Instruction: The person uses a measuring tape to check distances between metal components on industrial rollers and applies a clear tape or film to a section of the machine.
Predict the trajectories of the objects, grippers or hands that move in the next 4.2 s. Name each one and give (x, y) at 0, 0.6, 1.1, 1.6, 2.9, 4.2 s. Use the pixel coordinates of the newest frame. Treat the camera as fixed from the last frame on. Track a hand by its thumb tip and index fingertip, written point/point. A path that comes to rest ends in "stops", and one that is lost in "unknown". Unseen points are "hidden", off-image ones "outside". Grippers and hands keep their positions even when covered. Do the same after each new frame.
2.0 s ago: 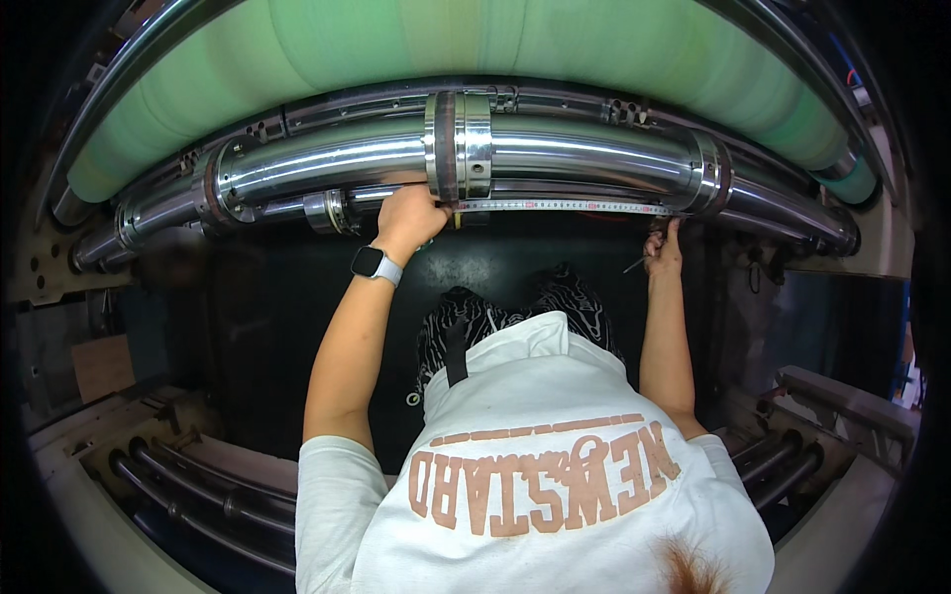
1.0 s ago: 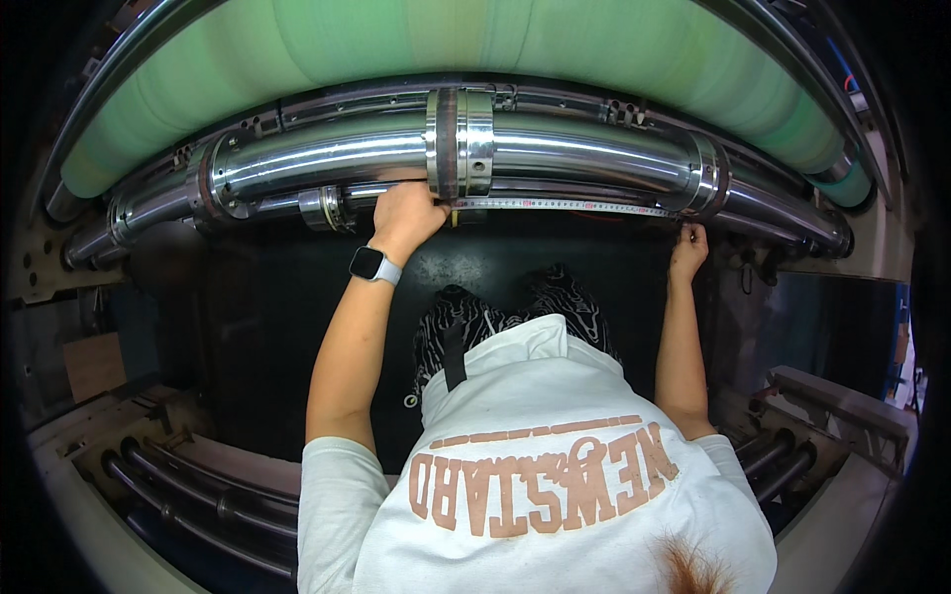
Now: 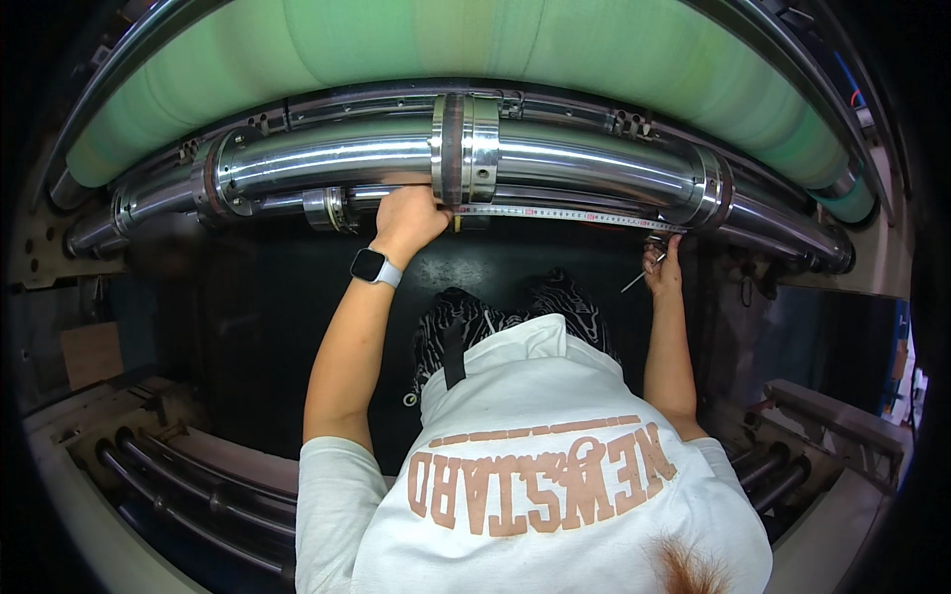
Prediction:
green tape measure: (538, 214) (536, 213) (543, 211) (550, 210) (537, 209) (482, 291)
metal hex key: (636, 281) (635, 279) (625, 308) (590, 352) (634, 276) (673, 242)
left hand: (450, 210)/(444, 201) (450, 209)/(444, 200) (452, 208)/(444, 203) (450, 213)/(445, 206) (449, 209)/(440, 203) (482, 287)/(447, 290)
right hand: (680, 234)/(656, 235) (680, 234)/(659, 236) (663, 256)/(644, 271) (608, 316)/(597, 326) (676, 242)/(647, 243) (682, 249)/(678, 242)

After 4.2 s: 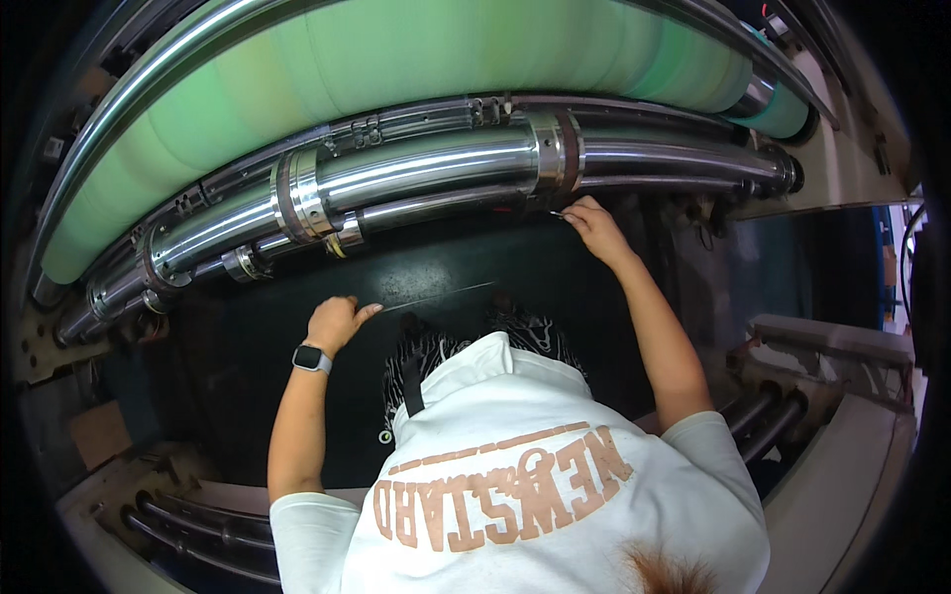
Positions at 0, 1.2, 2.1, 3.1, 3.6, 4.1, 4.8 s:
green tape measure: (380, 309) hidden (297, 364) (294, 401) (350, 335) (393, 284) (480, 193)
metal hex key: (559, 214) (516, 216) (533, 220) (549, 200) hidden hidden (548, 173)
left hand: (377, 305)/(353, 314) (307, 337)/(296, 346) (320, 330)/(309, 334) (311, 368)/(301, 370) (383, 294)/(369, 294) (540, 175)/(516, 124) (533, 169)/(524, 114)
right hand: (569, 218)/(565, 212) (513, 217)/(485, 236) (540, 233)/(544, 241) (540, 212)/(559, 207) (544, 219)/(559, 221) (538, 102)/(540, 100) (550, 189)/(542, 205)

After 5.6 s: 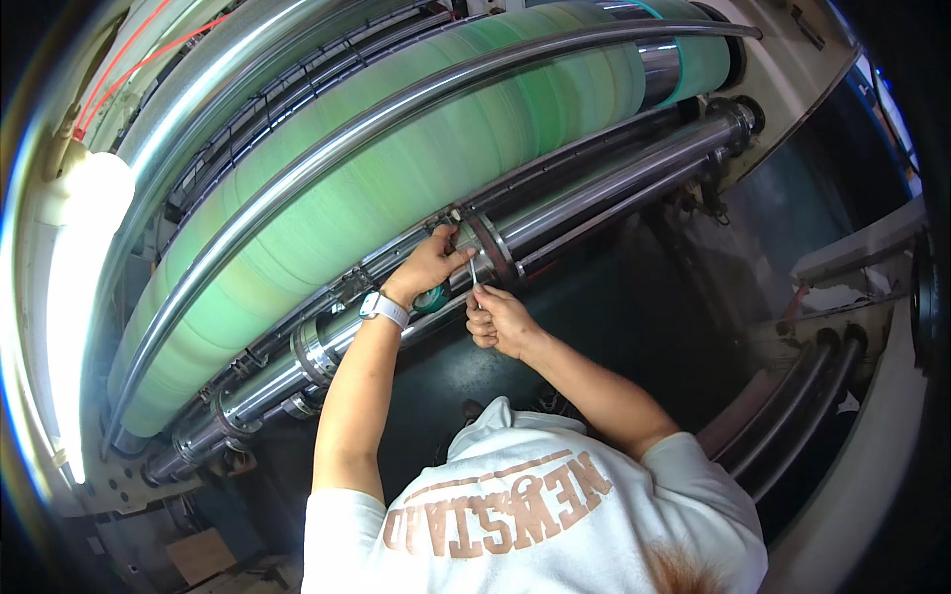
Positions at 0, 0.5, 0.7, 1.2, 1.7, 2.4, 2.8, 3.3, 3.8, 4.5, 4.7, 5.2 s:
metal hex key: (474, 275) (497, 267) (499, 268) (514, 224) (468, 210) (463, 211) (505, 205) (515, 269) (516, 258) (516, 285) (524, 279) (550, 259)
left hand: (474, 253)/(458, 230) (480, 252)/(459, 230) (482, 256)/(463, 226) (489, 277)/(462, 222) (500, 274)/(471, 232) (501, 275)/(468, 221) (500, 276)/(463, 217) (500, 289)/(466, 219) (512, 281)/(465, 220) (501, 296)/(469, 239) (476, 363)/(459, 329) (399, 440)/(384, 422)
right hand: (480, 282)/(476, 306) (508, 264)/(526, 289) (515, 274)/(533, 289) (527, 244)/(538, 237) (486, 213)/(491, 208) (483, 217)/(486, 206) (527, 210)/(538, 204) (529, 263)/(549, 250) (521, 257)/(540, 239) (525, 285)/(535, 291) (526, 286)/(530, 288) (557, 263)/(558, 274)

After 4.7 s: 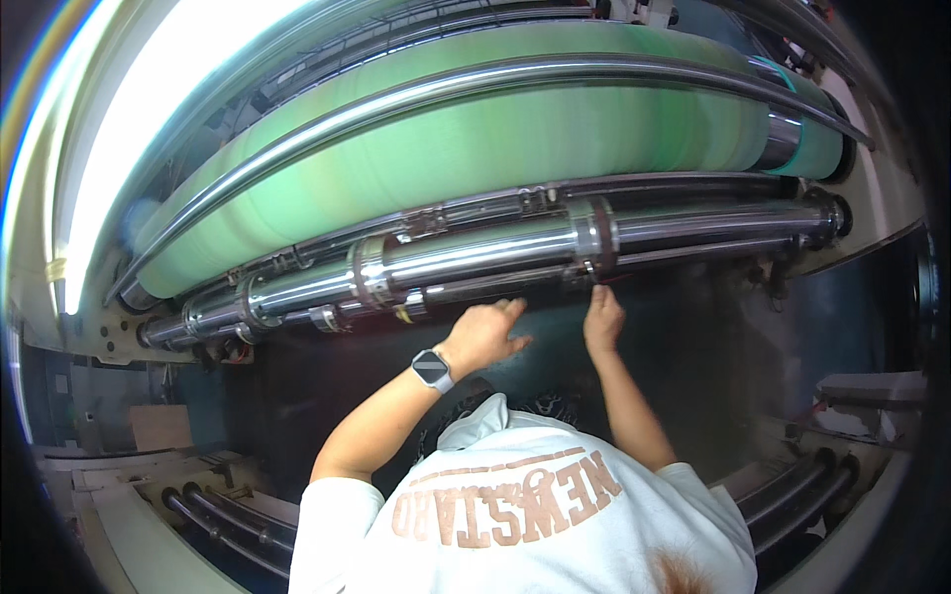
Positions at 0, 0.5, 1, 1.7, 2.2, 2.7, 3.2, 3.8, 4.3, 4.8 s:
green tape measure: hidden hidden (355, 414) (259, 394) (257, 382) (262, 380) (283, 377) (304, 355) (315, 358) (305, 376)
metal hex key: (594, 278) (625, 268) (436, 383) (384, 354) (353, 336) (346, 334) (347, 324) (352, 326) (363, 319) (363, 320)
left hand: (526, 339)/(521, 301) (414, 390)/(405, 367) (368, 384)/(364, 379) (286, 382)/(286, 378) (284, 379)/(284, 369) (290, 378)/(289, 367) (310, 368)/(311, 367) (322, 332)/(329, 335) (330, 331)/(340, 339) (323, 351)/(328, 357)
right hand: (595, 284)/(595, 289) (630, 274)/(626, 285) (448, 380)/(458, 382) (356, 336)/(349, 341) (353, 339)/(346, 344) (348, 338)/(340, 342) (345, 320)/(339, 322) (351, 326)/(347, 325) (362, 319)/(361, 327) (360, 327)/(356, 333)

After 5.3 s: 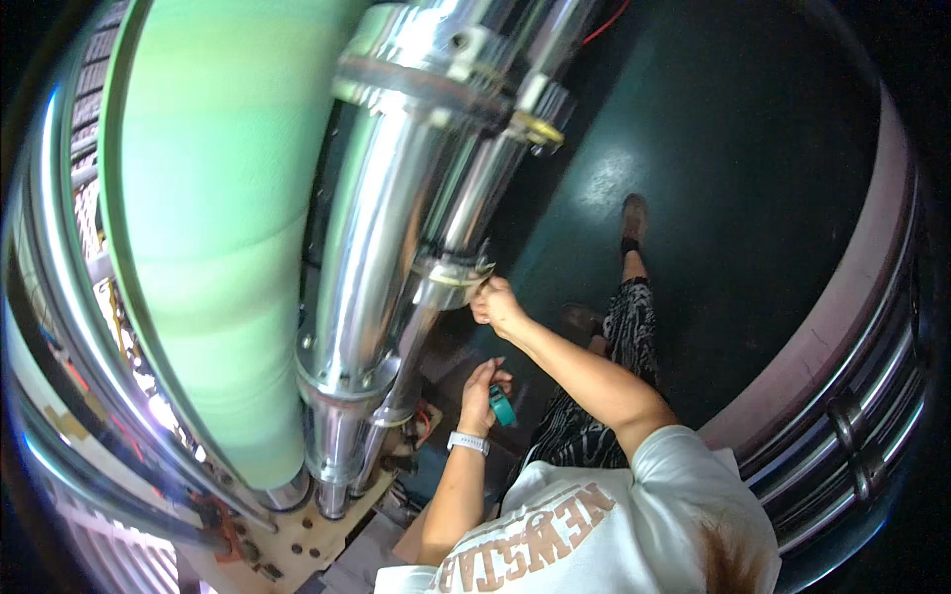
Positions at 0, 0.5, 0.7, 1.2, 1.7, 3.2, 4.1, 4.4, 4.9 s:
green tape measure: (502, 407) (482, 446) (484, 441) (513, 411) (500, 335) (438, 316) stops
metal hex key: (484, 276) (476, 302) (482, 289) (499, 345) hidden (492, 329) (485, 329) stops
small steel shaft collar with yellow ring: (450, 279) (450, 279) (450, 279) (450, 279) (450, 279) (449, 335) (444, 335) stops
left hand: (490, 362)/(501, 362) (467, 407)/(479, 407) (466, 401)/(481, 399) (478, 375)/(484, 353) (482, 377)/(482, 367) (407, 380)/(408, 380) stops
right hand: (474, 283)/(474, 290) (477, 314)/(480, 315) (495, 295)/(493, 292) (511, 359)/(509, 354) (550, 188)/(554, 185) (472, 279)/(458, 317) (462, 277)/(455, 319) (462, 278)/(454, 319) (460, 293)/(451, 325)

